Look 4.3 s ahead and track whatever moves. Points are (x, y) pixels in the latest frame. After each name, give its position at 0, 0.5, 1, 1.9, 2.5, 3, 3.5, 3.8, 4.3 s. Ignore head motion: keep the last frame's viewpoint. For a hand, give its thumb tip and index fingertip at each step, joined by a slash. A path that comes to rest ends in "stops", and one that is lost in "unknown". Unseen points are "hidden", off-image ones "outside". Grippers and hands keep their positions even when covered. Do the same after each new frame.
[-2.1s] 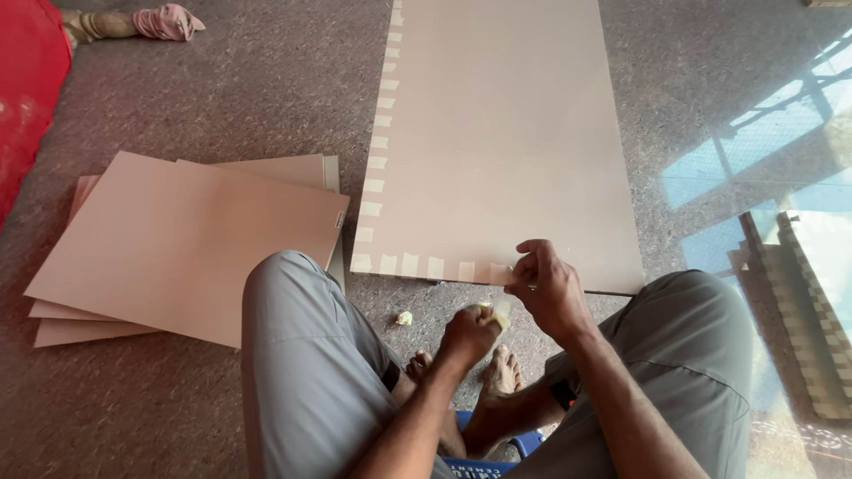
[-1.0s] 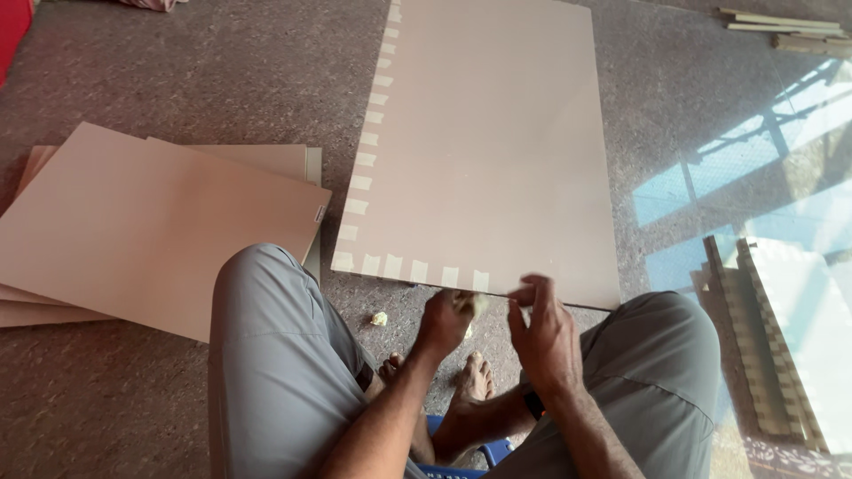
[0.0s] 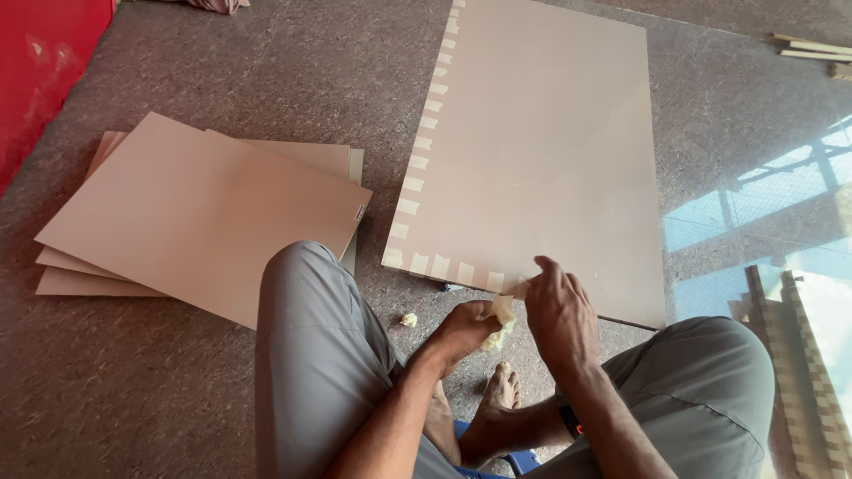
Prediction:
crumpled wad of masking tape: (499, 323) (513, 316) (504, 320) (487, 328) (520, 318) (500, 329) (482, 330) (492, 339) (501, 337)
left hand: (517, 321)/(510, 317) (528, 316)/(530, 317) (486, 329)/(483, 334) (498, 314)/(496, 325) (528, 325)/(527, 318) (507, 322)/(516, 328) (484, 311)/(497, 298) (506, 302)/(521, 295) (512, 310)/(521, 310)
right hand: (535, 285)/(543, 261) (528, 348)/(530, 332) (518, 303)/(520, 256) (528, 289)/(528, 286) (525, 354)/(525, 346) (527, 305)/(529, 290) (500, 288)/(512, 253) (514, 289)/(530, 262) (540, 271)/(541, 258)

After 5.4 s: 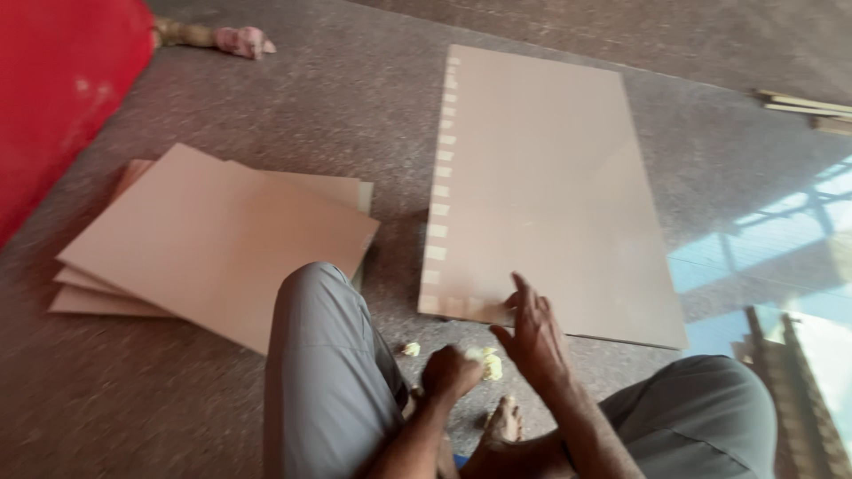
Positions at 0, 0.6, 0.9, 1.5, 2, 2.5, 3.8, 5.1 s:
crumpled wad of masking tape: (477, 359) (485, 353) (485, 346) (492, 350) (457, 351) (466, 369) (469, 352) (482, 360)
left hand: (475, 360)/(467, 357) (493, 328)/(493, 333) (495, 313)/(486, 323) (501, 341)/(497, 331) (465, 333)/(468, 330) (473, 342)/(481, 350) (473, 333)/(477, 335) (477, 353)/(472, 357)
right hand: (491, 326)/(514, 267) (502, 310)/(522, 286) (499, 303)/(507, 280) (509, 392)/(510, 375) (474, 339)/(497, 275) (483, 321)/(496, 284) (497, 324)/(507, 296) (493, 301)/(512, 266)

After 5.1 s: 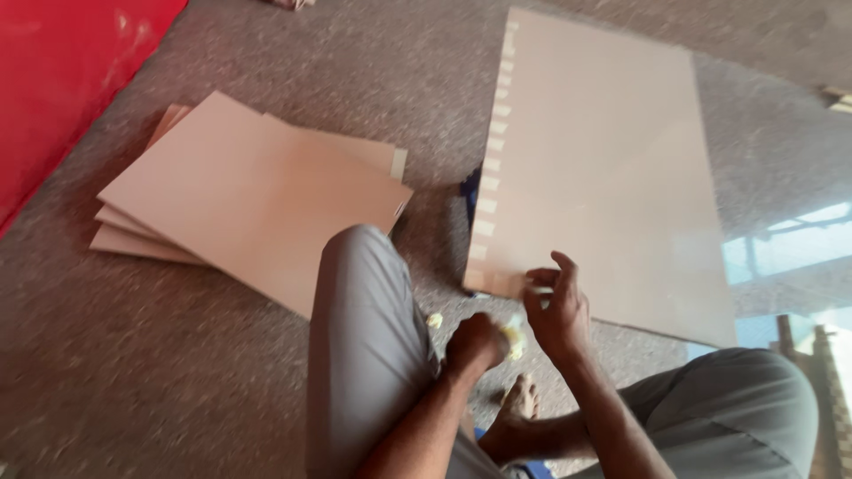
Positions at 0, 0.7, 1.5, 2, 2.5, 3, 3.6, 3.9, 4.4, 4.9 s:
crumpled wad of masking tape: (510, 337) (495, 327) (482, 327) (475, 334) (487, 311) (475, 313) (455, 310) (456, 323) (459, 310) (462, 310)
left hand: (506, 329)/(500, 332) (504, 304)/(512, 308) (488, 322)/(496, 318) (474, 318)/(482, 322) (484, 305)/(490, 309) (482, 314)/(478, 310) (454, 312)/(458, 316) (452, 312)/(458, 314) (457, 301)/(465, 303) (459, 302)/(466, 302)
right hand: (530, 280)/(553, 246) (522, 313)/(533, 307) (504, 296)/(514, 266) (513, 285)/(522, 258) (509, 303)/(522, 299) (484, 305)/(492, 281) (484, 277)/(487, 244) (494, 280)/(495, 246) (488, 281)/(490, 253) (490, 272)/(481, 242)

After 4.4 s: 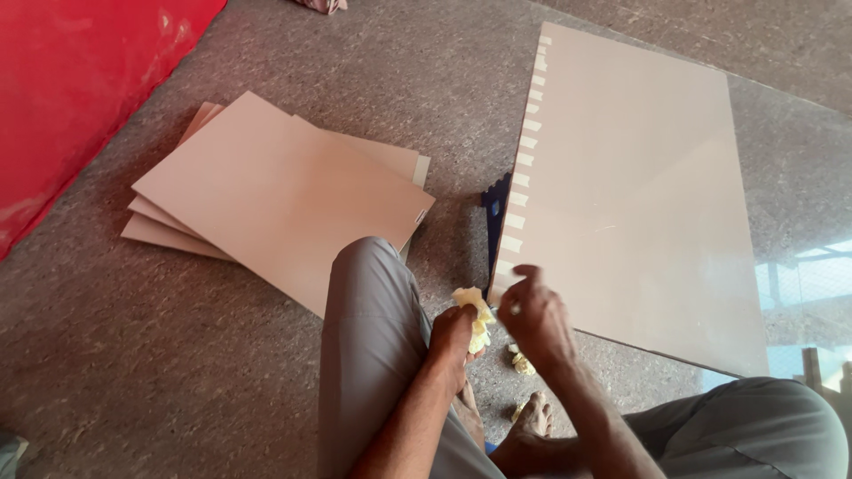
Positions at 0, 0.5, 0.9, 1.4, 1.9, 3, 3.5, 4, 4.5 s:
crumpled wad of masking tape: (475, 319) (479, 319) (477, 317) (481, 317) (482, 315) (470, 324) (474, 305) (476, 300) (476, 296)
left hand: (474, 310)/(481, 312) (476, 312)/(482, 312) (471, 308)/(481, 311) (479, 300)/(488, 308) (482, 304)/(492, 312) (469, 313)/(486, 314) (466, 291)/(483, 299) (473, 290)/(489, 295) (475, 289)/(487, 296)
right hand: (508, 292)/(511, 264) (510, 283)/(503, 253) (521, 282)/(522, 268) (520, 291)/(509, 293) (517, 289)/(517, 283) (525, 319)/(519, 308) (530, 313)/(524, 300) (528, 308)/(527, 302) (527, 294)/(526, 288)

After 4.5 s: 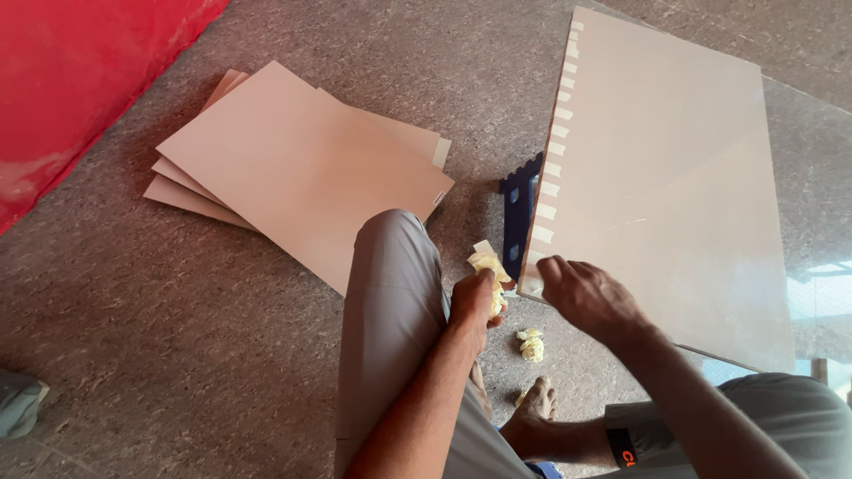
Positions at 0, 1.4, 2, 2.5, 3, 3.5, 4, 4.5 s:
large beige board with taped edges: (662, 178) (662, 178) (662, 178) (658, 181) (668, 192) (710, 174) (692, 172) (699, 167)
crumpled wad of masking tape: (491, 279) (489, 287) (472, 295) (458, 296) (537, 245) (562, 267) (559, 297) (595, 332)
left hand: (490, 272)/(502, 280) (492, 273)/(497, 276) (478, 270)/(495, 277) (467, 263)/(479, 273) (549, 219)/(567, 224) (576, 250)/(587, 250) (566, 288)/(581, 288) (604, 323)/(610, 328)
right hand: (544, 280)/(543, 274) (486, 241)/(474, 236) (530, 284)/(519, 294) (569, 323)/(555, 321) (619, 354)/(659, 363) (677, 344)/(740, 336) (668, 347)/(718, 335) (680, 347)/(724, 334)

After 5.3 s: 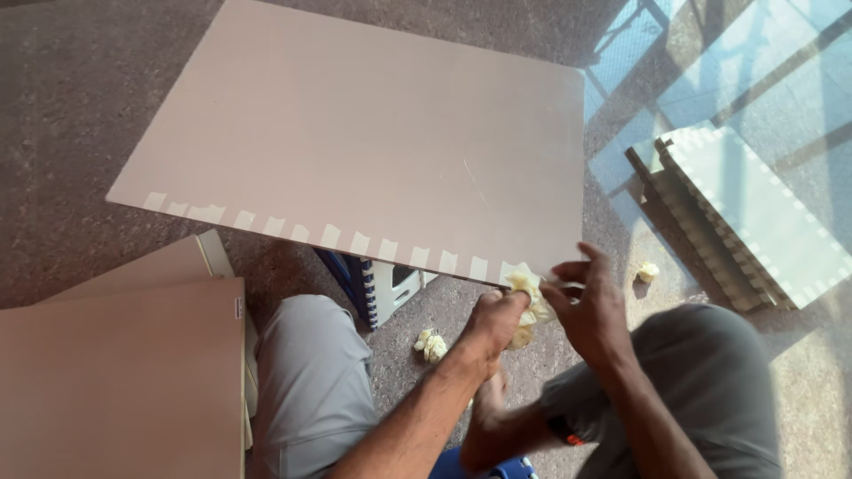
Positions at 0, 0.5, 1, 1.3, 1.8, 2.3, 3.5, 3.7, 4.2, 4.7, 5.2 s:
crumpled wad of masking tape: (526, 301) (517, 319) (529, 336) (525, 322) (532, 336) (505, 323) (501, 317) (504, 320) (522, 325) (480, 311) (445, 295)
left hand: (527, 305)/(528, 310) (526, 313)/(512, 307) (538, 326)/(546, 321) (521, 320)/(529, 320) (531, 329)/(517, 296) (507, 319)/(509, 315) (508, 317)/(497, 305) (512, 311)/(517, 310) (529, 315)/(537, 311) (486, 317)/(479, 308) (444, 286)/(451, 281)
right hand: (552, 286)/(576, 247) (546, 279)/(559, 239) (555, 330)/(551, 307) (560, 298)/(563, 270) (535, 294)/(550, 254) (542, 282)/(548, 256) (534, 284)/(542, 277) (533, 282)/(552, 287) (544, 357)/(537, 336) (501, 304)/(520, 255) (513, 282)/(526, 241)

